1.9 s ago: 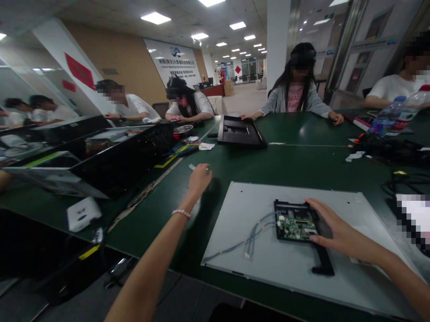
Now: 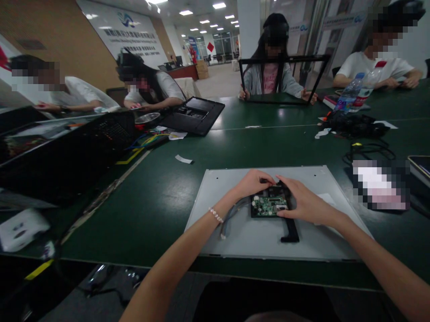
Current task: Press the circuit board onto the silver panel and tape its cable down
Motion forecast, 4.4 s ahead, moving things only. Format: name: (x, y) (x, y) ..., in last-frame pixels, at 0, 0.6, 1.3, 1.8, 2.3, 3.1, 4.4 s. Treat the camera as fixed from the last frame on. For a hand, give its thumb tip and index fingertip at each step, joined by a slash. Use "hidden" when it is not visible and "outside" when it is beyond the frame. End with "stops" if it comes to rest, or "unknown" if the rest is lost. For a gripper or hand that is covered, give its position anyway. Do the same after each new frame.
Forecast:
long white tape strip: (183, 160) (183, 160) (183, 160) hidden hidden (231, 215) (231, 213)
right hand: (280, 211)/(276, 177) (281, 212)/(277, 176) (281, 211)/(278, 176) (285, 196)/(282, 173) (283, 197)/(276, 179) (267, 216)/(254, 203) (247, 283)/(238, 241)

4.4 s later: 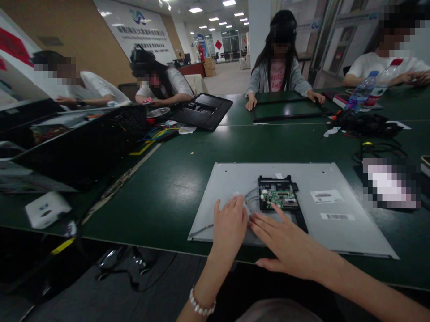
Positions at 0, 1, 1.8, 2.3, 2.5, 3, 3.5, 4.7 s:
silver metal panel: (282, 206) (282, 206) (260, 201) (236, 200) (228, 199) (215, 196) (200, 191) (184, 188)
green circuit board in black bracket: (278, 195) (277, 196) (257, 192) (234, 191) (227, 190) (213, 188) (198, 183) (182, 181)
long white tape strip: (241, 200) (241, 204) (221, 200) (198, 198) (191, 198) (176, 195) (163, 190) (150, 190)
short white tape piece: (279, 176) (278, 176) (261, 174) (241, 173) (236, 173) (221, 171) (209, 169) (194, 166)
left hand: (242, 208)/(246, 199) (204, 204)/(200, 192) (222, 233)/(225, 217) (228, 237)/(227, 221) (226, 235)/(220, 220) (216, 227)/(205, 213) (199, 219)/(191, 209) (187, 206)/(179, 202)

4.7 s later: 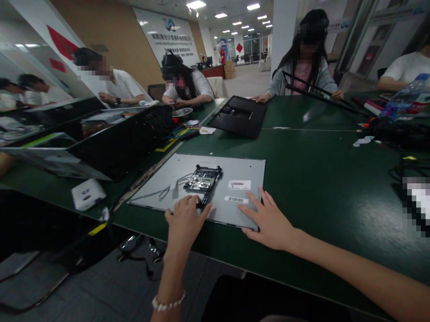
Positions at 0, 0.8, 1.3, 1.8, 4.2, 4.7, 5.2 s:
green circuit board in black bracket: (203, 180) (200, 166) (201, 172) stops
long white tape strip: (175, 186) (167, 181) (170, 182) (173, 182) hidden (195, 154) (195, 154)
short white tape piece: (215, 166) (207, 154) stops
left hand: (206, 205)/(198, 199) (208, 178)/(202, 181) (178, 184)/(172, 183) (169, 187)/(167, 191) (208, 151)/(210, 151) unknown
right hand: (242, 232)/(239, 206) (243, 230)/(239, 206) (243, 231)/(239, 207) (242, 230)/(239, 206) (241, 228)/(237, 205) (241, 232)/(238, 207) (254, 242)/(245, 212)

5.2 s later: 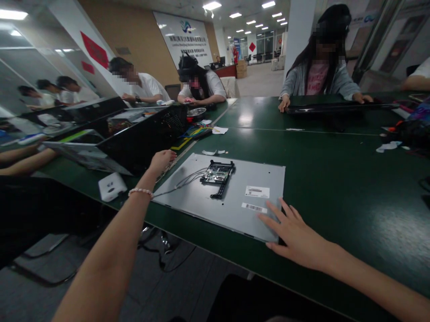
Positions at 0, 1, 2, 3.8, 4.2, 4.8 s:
silver metal panel: (222, 191) (223, 193) (233, 201) (304, 220) (314, 220) (321, 219)
green circuit board in black bracket: (218, 174) (219, 175) (227, 179) (288, 193) (298, 193) (303, 194)
left hand: (172, 152)/(177, 157) (181, 158)/(181, 162) (185, 164)/(185, 166) (231, 181)/(231, 177) (237, 183)/(236, 180) (242, 188)/(241, 181)
right hand: (268, 244)/(259, 213) (311, 186)/(298, 183) (328, 199)/(311, 189) (426, 231)/(407, 212) (423, 235)/(411, 217) (384, 230)/(388, 204)

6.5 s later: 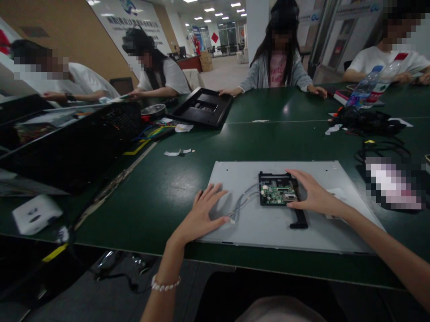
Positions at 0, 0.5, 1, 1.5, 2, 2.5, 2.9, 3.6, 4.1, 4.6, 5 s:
long white tape strip: (173, 153) (173, 153) (173, 153) (173, 153) (173, 153) (173, 153) (173, 153) (173, 153) (173, 153) (173, 153) (193, 168)
short white tape piece: (187, 151) (187, 151) (187, 151) hidden hidden hidden (283, 169) (279, 172) stops
left hand: (228, 219)/(229, 193) (228, 214)/(228, 193) (194, 165)/(195, 161) (192, 150)/(187, 151) (198, 145)/(199, 148) (273, 167)/(270, 169) (277, 174)/(275, 177) (225, 157)/(228, 155) (197, 157)/(189, 152) (192, 154)/(187, 153) (183, 152)/(186, 149)
right hand: (290, 202)/(286, 171) (287, 201)/(285, 171) (288, 202)/(286, 170) (288, 201)/(286, 169) (289, 202)/(287, 168) (289, 201)/(287, 167) (289, 201)/(287, 167) (297, 180)/(296, 161) (299, 176)/(297, 161) stops

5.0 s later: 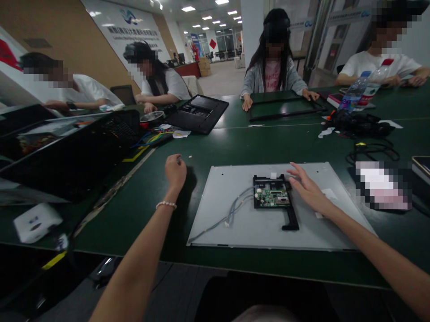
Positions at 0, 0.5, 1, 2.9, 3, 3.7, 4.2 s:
silver metal panel: (275, 206) (275, 206) (275, 206) (275, 206) (276, 206) (261, 203) (242, 204)
green circuit board in black bracket: (271, 193) (271, 193) (271, 193) (271, 193) (270, 194) (255, 190) (236, 191)
long white tape strip: (186, 175) (222, 202) (228, 199) (234, 204) (235, 205) (219, 199) (200, 197)
short white tape piece: (273, 175) (273, 175) (273, 175) (273, 175) (272, 176) (260, 173) (243, 175)
left hand: (179, 159)/(182, 155) (230, 222)/(242, 211) (235, 226)/(247, 216) (195, 206)/(190, 195) (190, 204)/(187, 196) (186, 197)/(174, 188) (193, 236)/(183, 222)
right hand: (291, 179)/(290, 162) (289, 182)/(289, 163) (289, 182)/(290, 163) (362, 199)/(354, 184) (368, 195)/(360, 183) (357, 188)/(345, 179) (317, 194)/(319, 180)

